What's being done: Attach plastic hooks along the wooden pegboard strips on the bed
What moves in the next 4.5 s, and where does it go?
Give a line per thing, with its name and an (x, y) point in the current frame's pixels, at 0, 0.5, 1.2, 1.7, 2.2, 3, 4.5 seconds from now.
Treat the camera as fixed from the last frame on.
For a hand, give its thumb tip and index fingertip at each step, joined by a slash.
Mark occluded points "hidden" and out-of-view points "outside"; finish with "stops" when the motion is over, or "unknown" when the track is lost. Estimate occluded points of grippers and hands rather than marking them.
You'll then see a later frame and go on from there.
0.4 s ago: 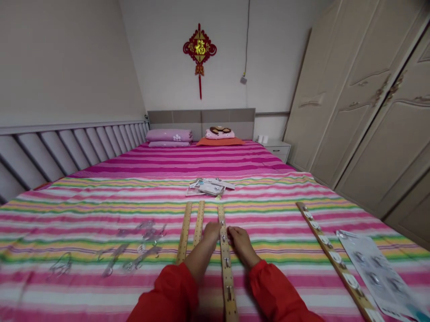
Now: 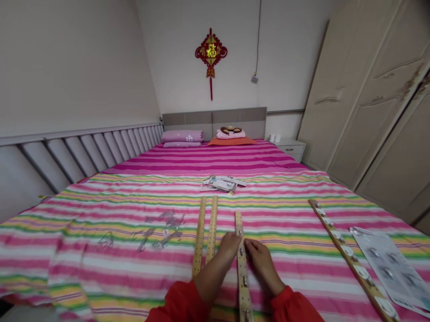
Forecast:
clear plastic adhesive hook: hidden (171, 224) (172, 224) (172, 225) (179, 232) (179, 234) (214, 223)
left hand: (243, 231)/(245, 235) (177, 239)/(178, 237) (173, 223)/(171, 224) (170, 222)/(170, 222) (177, 232)/(176, 232) (171, 237)/(173, 233) (172, 228)/(174, 227)
right hand: (243, 239)/(242, 246) (249, 244)/(247, 242) (250, 245)/(248, 244) (241, 234)/(241, 235) (184, 228)/(180, 226) (185, 226)/(184, 229) (219, 216)/(222, 220)

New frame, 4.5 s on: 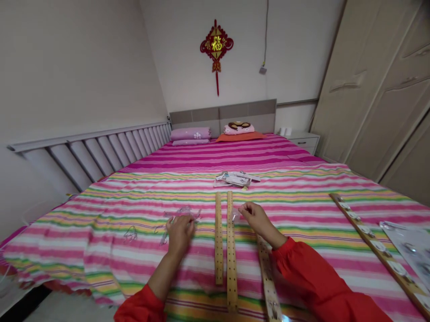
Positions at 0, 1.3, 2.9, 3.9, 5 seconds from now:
clear plastic adhesive hook: (235, 216) (258, 229) (260, 240) (271, 229) (257, 208)
left hand: (193, 222)/(195, 221) (242, 230)/(241, 227) (253, 239)/(253, 239) (261, 226)/(258, 228) (253, 208)/(252, 209)
right hand: (240, 209)/(243, 213) (265, 221)/(268, 230) (276, 256)/(272, 251) (276, 221)/(281, 229) (261, 205)/(263, 208)

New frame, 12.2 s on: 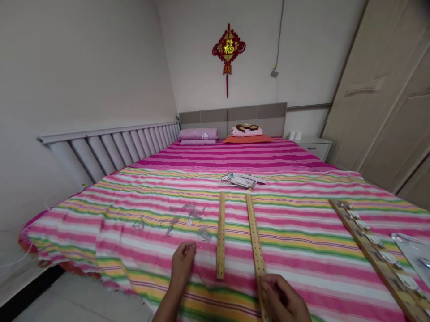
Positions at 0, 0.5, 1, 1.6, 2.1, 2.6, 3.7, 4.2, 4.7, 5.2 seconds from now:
clear plastic adhesive hook: (204, 235) (201, 235) (202, 233) (220, 234) (244, 240) (247, 244) (239, 261) (246, 268) (253, 274) (260, 279)
left hand: (196, 243)/(195, 246) (195, 230)/(196, 229) (195, 231)/(198, 234) (195, 230)/(196, 234) (195, 234)/(192, 234) (210, 236)/(207, 233) (244, 266)/(243, 262) (250, 270)/(247, 268) (260, 282)/(254, 285) (265, 286)/(262, 295)
right hand: (264, 283)/(263, 286) (204, 240)/(202, 242) (207, 234)/(204, 233) (222, 227)/(224, 231) (251, 235)/(252, 239) (254, 240)/(255, 245) (277, 273)/(274, 272) (259, 282)/(256, 288) (265, 271)/(265, 274) (274, 275)/(272, 283)

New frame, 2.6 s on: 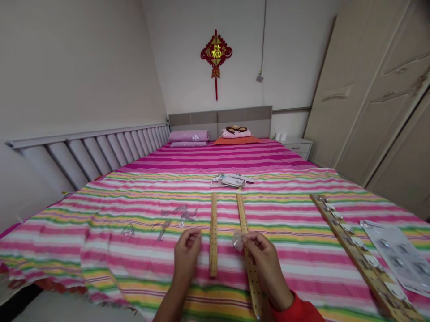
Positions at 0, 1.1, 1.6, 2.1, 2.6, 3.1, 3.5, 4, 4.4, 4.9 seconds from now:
clear plastic adhesive hook: (238, 241) (231, 258) (237, 264) (244, 269) (250, 272) (264, 284) (258, 285) (257, 288) stops
left hand: (202, 236)/(200, 234) (235, 261)/(234, 258) (240, 264)/(238, 263) (249, 274)/(244, 278) (254, 278)/(252, 287) (251, 277)/(248, 280) (249, 278)/(246, 286) (250, 271)/(250, 282) stops
right hand: (243, 236)/(245, 241) (264, 263)/(261, 263) (248, 274)/(246, 280) (253, 264)/(254, 267) (261, 267)/(260, 275) (270, 271)/(275, 280) (263, 274)/(268, 281) (260, 275)/(264, 283) stops

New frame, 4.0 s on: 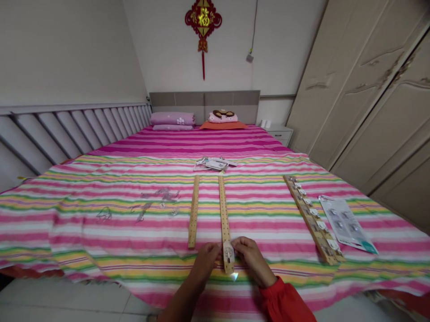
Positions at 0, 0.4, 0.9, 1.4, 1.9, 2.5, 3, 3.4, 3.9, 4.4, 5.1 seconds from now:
left hand: (223, 241)/(223, 250) (226, 240)/(224, 250) (225, 241)/(223, 252) (225, 242)/(224, 252) (227, 239)/(225, 250) (222, 234)/(226, 251) (222, 238)/(228, 251) (228, 240)/(228, 253) (228, 240)/(225, 254) (219, 239)/(217, 253) (166, 215)/(164, 215)
right hand: (232, 243)/(235, 249) (232, 243)/(234, 249) (231, 242)/(235, 249) (229, 242)/(235, 248) (230, 242)/(235, 249) (231, 238)/(237, 251) (235, 237)/(236, 252) (231, 247)/(236, 264) (230, 258)/(235, 271) (234, 252)/(241, 268) (237, 249)/(238, 258)

